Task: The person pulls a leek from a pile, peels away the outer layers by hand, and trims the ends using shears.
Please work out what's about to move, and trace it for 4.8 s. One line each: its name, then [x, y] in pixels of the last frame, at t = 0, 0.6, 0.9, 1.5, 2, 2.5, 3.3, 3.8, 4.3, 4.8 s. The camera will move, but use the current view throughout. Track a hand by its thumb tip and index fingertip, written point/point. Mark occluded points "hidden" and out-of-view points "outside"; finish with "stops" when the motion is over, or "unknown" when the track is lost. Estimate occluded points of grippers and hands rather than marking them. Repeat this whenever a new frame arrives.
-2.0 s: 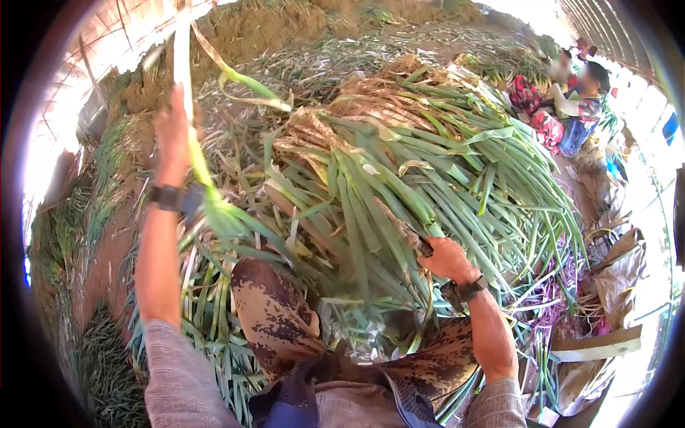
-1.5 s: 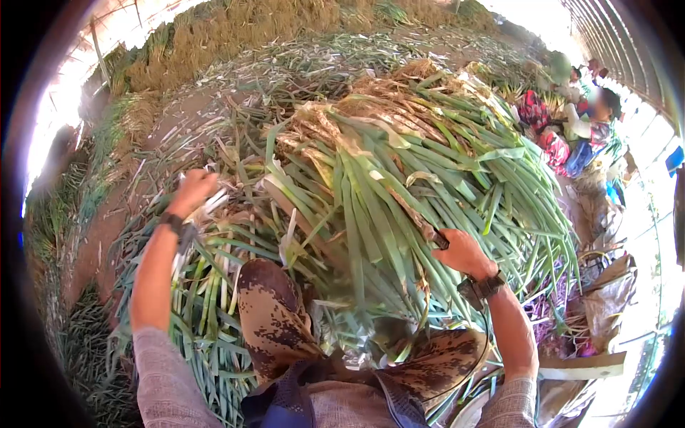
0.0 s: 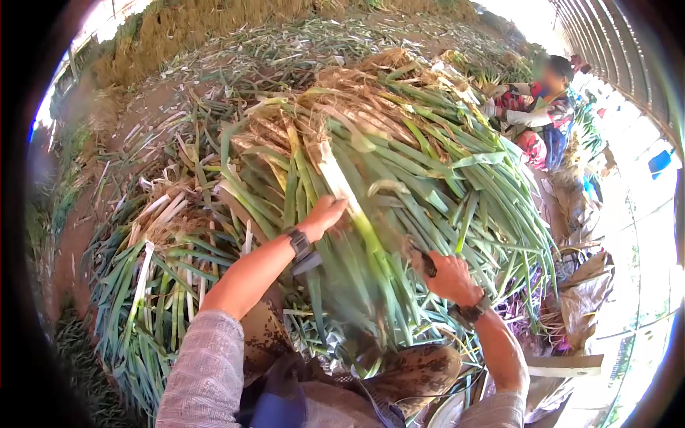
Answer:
black-handled metal trimming tool: [417, 257] [414, 269] [397, 243] [385, 254] [381, 239] [381, 284] [375, 262] [346, 263] [370, 255] [368, 274]
leek with green leaves: [362, 225] [358, 225] [363, 240] [356, 247] [351, 246] [324, 222] [82, 176] [123, 286] stops
leek with green leaves: hidden hidden hidden hidden hidden hidden [292, 172] [292, 172] [292, 173] [321, 231]
left hand: [347, 197]/[347, 207] [341, 179]/[336, 181] [358, 214]/[358, 215] [351, 217]/[348, 220] [335, 214]/[342, 215] [287, 163]/[304, 168] unknown
right hand: [428, 270]/[430, 260] [424, 282]/[428, 274] [410, 258]/[416, 247] [394, 267]/[401, 253] [392, 257]/[397, 243] [393, 295]/[394, 281] [384, 284]/[389, 269] [358, 274]/[361, 264] [380, 274]/[383, 262] [381, 291]/[386, 276]

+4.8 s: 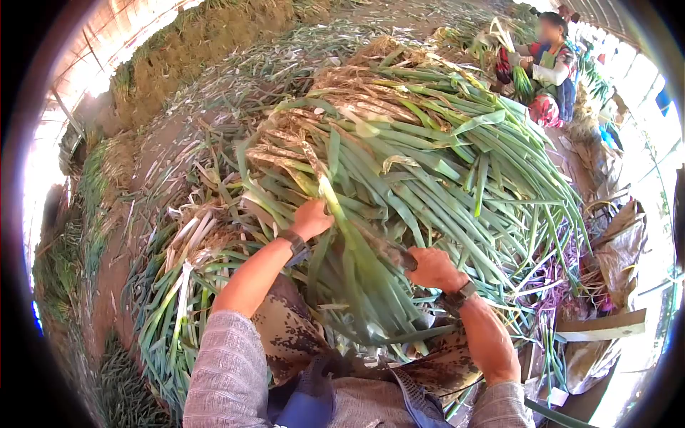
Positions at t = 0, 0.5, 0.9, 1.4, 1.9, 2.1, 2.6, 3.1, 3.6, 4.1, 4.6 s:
black-handled metal trimming tool: [393, 254] [389, 248] [386, 235] [386, 222] [390, 231] [390, 220] [377, 260] [355, 265] [341, 244] [345, 238] [377, 243]
leek with green leaves: [340, 219] [341, 221] [349, 221] [353, 231] [352, 236] [352, 234] [287, 218] [268, 237] [276, 224] [284, 222] [100, 223]
left hand: [336, 218]/[331, 204] [323, 183]/[325, 183] [339, 192]/[342, 188] [354, 213]/[358, 210] [354, 213]/[353, 215] [354, 214]/[353, 215] [263, 164]/[272, 167] [220, 163]/[244, 169] [233, 163]/[264, 160] [249, 158]/[268, 162] [97, 142]/[98, 157]
right hand: [408, 267]/[411, 253] [401, 259]/[405, 248] [394, 245]/[400, 234] [393, 235]/[398, 224] [401, 243]/[402, 234] [400, 238]/[403, 228] [393, 269]/[392, 258] [371, 272]/[373, 258] [356, 259]/[359, 241] [359, 250]/[364, 235] [389, 261]/[395, 245]

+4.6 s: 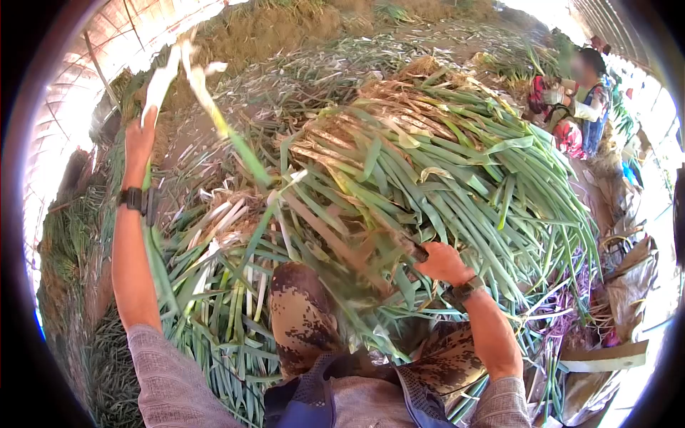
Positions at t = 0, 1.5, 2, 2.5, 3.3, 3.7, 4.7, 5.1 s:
black-handled metal trimming tool: [407, 245] [454, 239] [426, 260] [418, 261] [406, 261] [404, 263] [400, 262] [397, 255]
leek with green leaves: [147, 177] [201, 291] stops
leek with green leaves: hidden [386, 218] [372, 237] [349, 238] [317, 186] [346, 213] [368, 242] [366, 239]
left hand: [154, 104]/[150, 119] [383, 186]/[366, 188] [348, 196]/[349, 203] [332, 188]/[335, 189] [300, 132]/[304, 126] [325, 160]/[328, 159] [344, 198]/[347, 202] [344, 205]/[351, 206]
right hand: [417, 263]/[423, 249] [464, 250]/[473, 248] [437, 269]/[439, 258] [426, 273]/[432, 262] [416, 270]/[421, 255] [416, 274]/[421, 257] [410, 270]/[416, 262] [406, 265]/[412, 257]

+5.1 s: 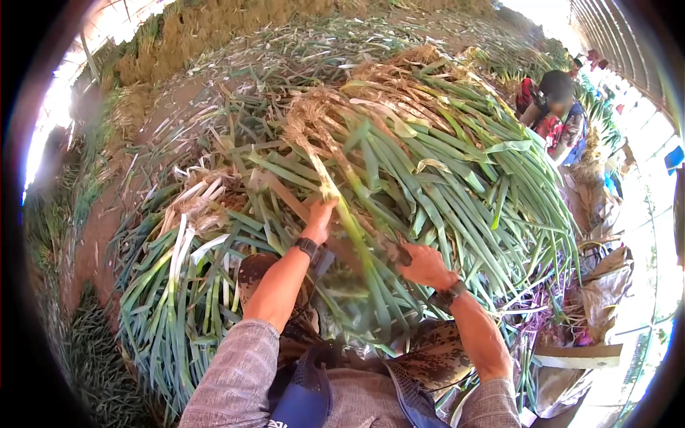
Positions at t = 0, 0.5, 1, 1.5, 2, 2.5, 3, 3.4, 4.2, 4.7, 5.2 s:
black-handled metal trimming tool: [390, 249] [395, 258] [393, 236] [397, 228] [394, 242] [397, 240] [404, 264] [428, 256] [426, 249] [420, 266] [414, 258]
leek with green leaves: [351, 228] [355, 240] [361, 236] [365, 237] [331, 239] [126, 140] [183, 263] stops
leek with green leaves: [361, 190] [361, 190] [361, 190] [361, 190] [361, 190] [361, 190] [361, 190] [362, 195] [369, 226] [353, 231] [373, 225]
left hand: [333, 192]/[339, 193] [331, 197]/[328, 202] [349, 191]/[351, 185] [360, 207]/[361, 201] [315, 183]/[327, 192] [133, 57]/[137, 77] [323, 171]/[312, 176] [366, 191]/[363, 191] [329, 161]/[330, 162] [332, 208]/[329, 211] [351, 207]/[356, 208]
right hand: [399, 260]/[404, 251] [403, 269]/[407, 257] [399, 248]/[403, 237] [403, 241]/[408, 230] [402, 254]/[405, 239] [408, 254]/[414, 246] [418, 279]/[422, 270] [436, 272]/[439, 267] [430, 266]/[435, 261] [433, 277]/[433, 266] [424, 268]/[427, 257]

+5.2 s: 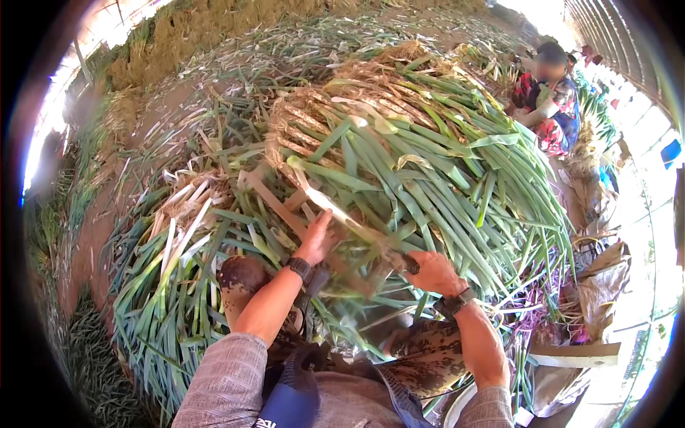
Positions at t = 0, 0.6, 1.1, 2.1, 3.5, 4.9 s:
black-handled metal trimming tool: [395, 258] [364, 237] [402, 273] [385, 254] [359, 236] [341, 243]
leek with green leaves: [351, 225] [340, 225] [322, 225] [345, 232] [341, 246] [341, 261]
left hand: [330, 207]/[336, 207] [342, 223]/[352, 222] [288, 189]/[298, 192] [323, 214]/[335, 215] [318, 230]/[330, 229] [333, 240]/[336, 243]
right hand: [405, 269]/[408, 257] [380, 245]/[380, 235] [414, 286]/[417, 277] [394, 262]/[400, 257] [371, 242]/[375, 233] [360, 253]/[361, 239]

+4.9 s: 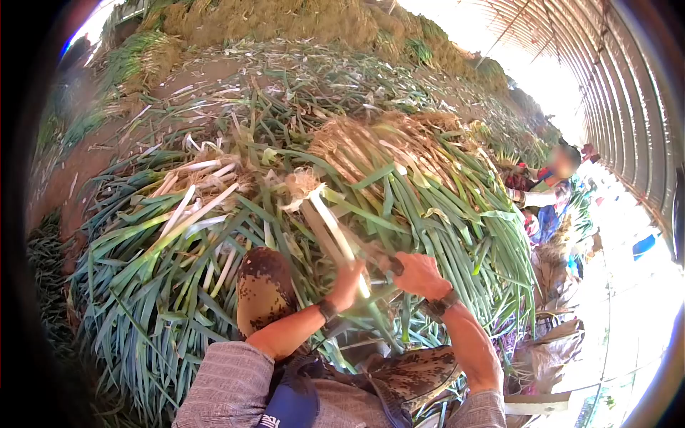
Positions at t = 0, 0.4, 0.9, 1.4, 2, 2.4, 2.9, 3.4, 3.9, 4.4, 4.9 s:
black-handled metal trimming tool: [382, 260] [389, 260] [438, 265] [462, 255] [462, 266] [441, 272] [413, 288] [408, 283] [404, 273] [399, 276] [401, 260]
leek with green leaves: [359, 278] [352, 270] [118, 105] [206, 215] [209, 236] stops
leek with green leaves: hidden hidden hidden hidden [389, 192] [383, 228] [363, 233] [365, 239] [375, 234] [361, 236] [367, 238]
left hand: [361, 258]/[361, 262] [349, 237]/[351, 242] unknown
right hand: [398, 271]/[399, 261] [405, 272]/[410, 265] [444, 284]/[447, 278] [469, 269]/[471, 267] [468, 276]/[471, 272] [450, 284]/[452, 280] [426, 300]/[426, 291] [418, 297]/[421, 288] [409, 286]/[413, 283] [407, 290]/[409, 285] [409, 275]/[410, 273]

